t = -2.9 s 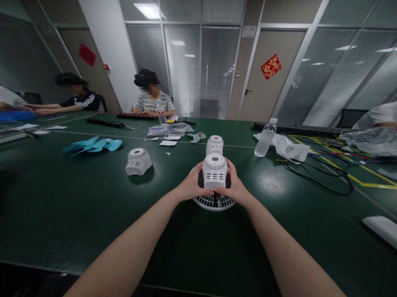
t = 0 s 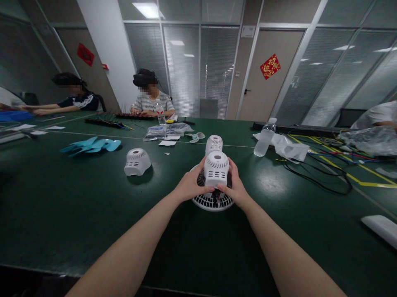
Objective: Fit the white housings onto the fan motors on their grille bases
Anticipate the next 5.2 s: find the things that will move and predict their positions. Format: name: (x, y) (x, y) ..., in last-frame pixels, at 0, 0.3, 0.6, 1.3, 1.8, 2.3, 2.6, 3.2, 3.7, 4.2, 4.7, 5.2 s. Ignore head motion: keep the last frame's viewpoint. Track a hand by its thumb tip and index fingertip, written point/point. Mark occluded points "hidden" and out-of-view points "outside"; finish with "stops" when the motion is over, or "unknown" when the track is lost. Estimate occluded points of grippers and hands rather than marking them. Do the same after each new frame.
left hand: (212, 188)/(205, 156) (211, 194)/(205, 157) (211, 193)/(208, 163) stops

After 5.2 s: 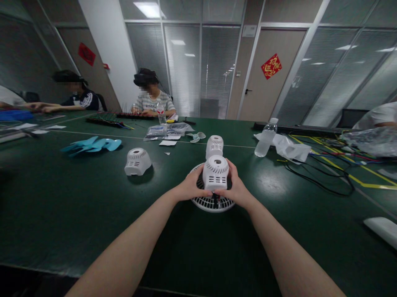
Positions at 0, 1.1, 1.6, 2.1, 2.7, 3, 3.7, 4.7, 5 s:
left hand: (212, 194)/(209, 163) (212, 192)/(207, 161) (209, 190)/(206, 166) (210, 193)/(209, 168) (214, 191)/(210, 162) (214, 193)/(209, 163) (211, 189)/(206, 163) (221, 193)/(205, 167) (220, 193)/(203, 166)
right hand: (215, 191)/(225, 158) (217, 190)/(225, 158) (216, 189)/(227, 157) (212, 192)/(225, 157) (215, 193)/(225, 159) (217, 192)/(224, 159) (218, 193)/(227, 158) (232, 173)/(231, 168) (232, 173)/(231, 171)

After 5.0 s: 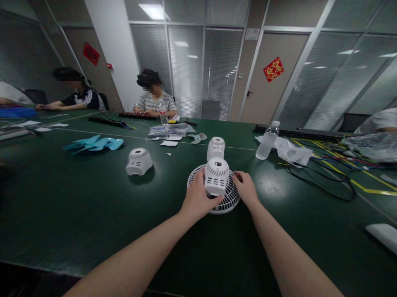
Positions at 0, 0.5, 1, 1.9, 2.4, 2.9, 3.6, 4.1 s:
white vented motor housing: (216, 176) (216, 175) (213, 174) (213, 173) (211, 172) (209, 168) (100, 187) (72, 191)
fan motor on white grille base: (216, 197) (216, 196) (217, 194) (218, 193) (216, 192) (216, 190) (118, 203) (98, 204)
left hand: (221, 195)/(205, 167) (221, 195)/(204, 167) (213, 193)/(202, 169) (213, 191)/(201, 167) (212, 190)/(197, 164) (209, 185)/(195, 161) (113, 199)/(69, 195) (92, 202)/(41, 201)
right hand: (234, 175)/(232, 173) (234, 179)/(233, 173) (235, 178)/(233, 174) (235, 175)/(234, 171) (238, 174)/(236, 171) stops

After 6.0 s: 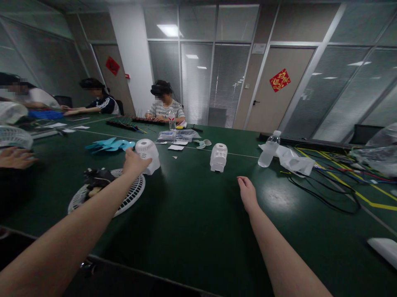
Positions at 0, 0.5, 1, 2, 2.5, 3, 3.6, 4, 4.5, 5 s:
fan motor on white grille base: (104, 189) (104, 189) (107, 192) (171, 186) (214, 193) (219, 199) stops
left hand: (153, 156)/(133, 149) (150, 160)/(131, 144) (105, 191)/(86, 179) (169, 190)/(156, 176) (216, 203)/(208, 181) (206, 188)/(208, 185) (228, 161)/(214, 148) (222, 160)/(214, 153) (221, 157)/(212, 150) (214, 173)/(201, 156)
right hand: (240, 178)/(237, 177) (239, 179)/(236, 178) (236, 181)/(235, 178) (235, 179)/(233, 178) (230, 183)/(230, 180) (230, 182)/(227, 179) stops

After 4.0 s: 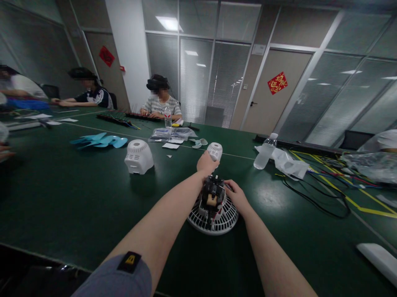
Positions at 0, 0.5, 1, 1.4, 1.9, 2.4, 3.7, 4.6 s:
white vented motor housing: (214, 153) (212, 151) (210, 157) (215, 182) (213, 189) (213, 180) stops
left hand: (217, 161)/(209, 153) (216, 158)/(207, 150) (209, 176)/(196, 156) (215, 200)/(205, 181) (206, 221)/(203, 171) (210, 206)/(203, 169) (208, 201)/(204, 168) (209, 200)/(206, 170)
right hand: (223, 186)/(221, 184) (223, 186)/(221, 183) (223, 186)/(221, 183) (224, 186)/(221, 181) (230, 180)/(226, 178) (216, 195)/(224, 167) stops

